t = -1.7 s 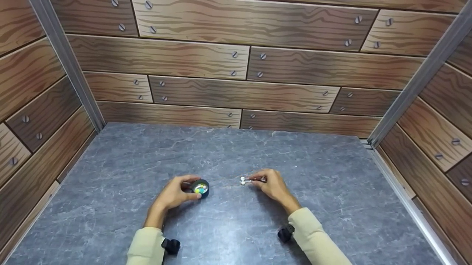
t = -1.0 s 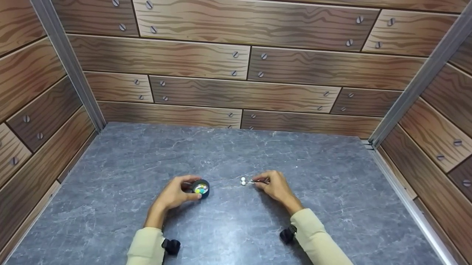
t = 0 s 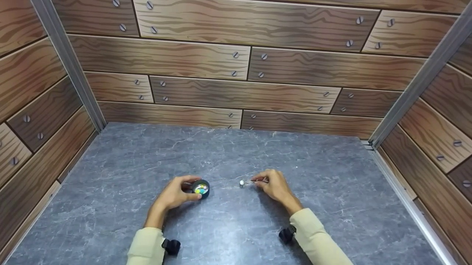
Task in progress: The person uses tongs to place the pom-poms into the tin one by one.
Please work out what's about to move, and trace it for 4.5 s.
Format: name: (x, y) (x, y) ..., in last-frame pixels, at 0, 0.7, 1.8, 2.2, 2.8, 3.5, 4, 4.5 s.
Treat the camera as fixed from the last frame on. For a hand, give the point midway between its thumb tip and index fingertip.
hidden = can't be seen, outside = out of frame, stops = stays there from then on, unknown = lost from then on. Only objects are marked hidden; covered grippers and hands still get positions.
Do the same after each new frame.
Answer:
small metal tongs: (255, 182) (250, 179) (228, 180) (221, 182) stops
white pom-pom: (241, 183) (236, 180) (213, 182) (207, 184) (204, 187) (204, 188) hidden hidden
right hand: (260, 184) (255, 181) (233, 183) (227, 184) (224, 187) stops

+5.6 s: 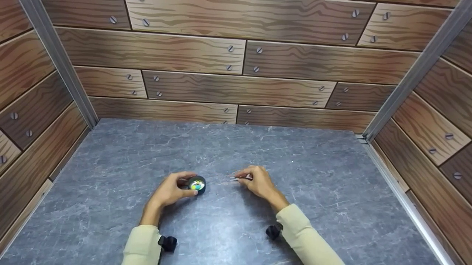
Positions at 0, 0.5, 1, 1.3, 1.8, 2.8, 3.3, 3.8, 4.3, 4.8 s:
small metal tongs: (240, 178) (251, 177) (251, 176) (251, 177) (251, 177) (248, 176) (240, 176) (230, 175) (219, 178) (216, 180)
white pom-pom: hidden (238, 178) (238, 178) (238, 178) (238, 178) (234, 178) (227, 177) (216, 176) (205, 180) (202, 183)
right hand: (244, 181) (254, 180) (255, 179) (255, 179) (254, 179) (252, 178) (245, 178) (234, 177) (224, 180) (221, 182)

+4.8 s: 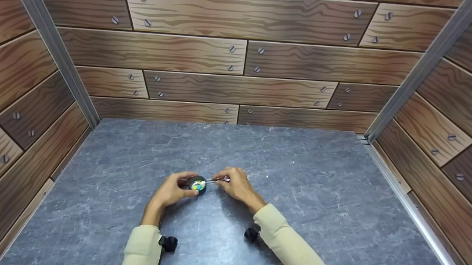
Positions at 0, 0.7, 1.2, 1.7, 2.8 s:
small metal tongs: (217, 180) (222, 180) (232, 174) (255, 172) (299, 169)
right hand: (222, 183) (226, 182) (237, 177) (260, 175) (303, 172)

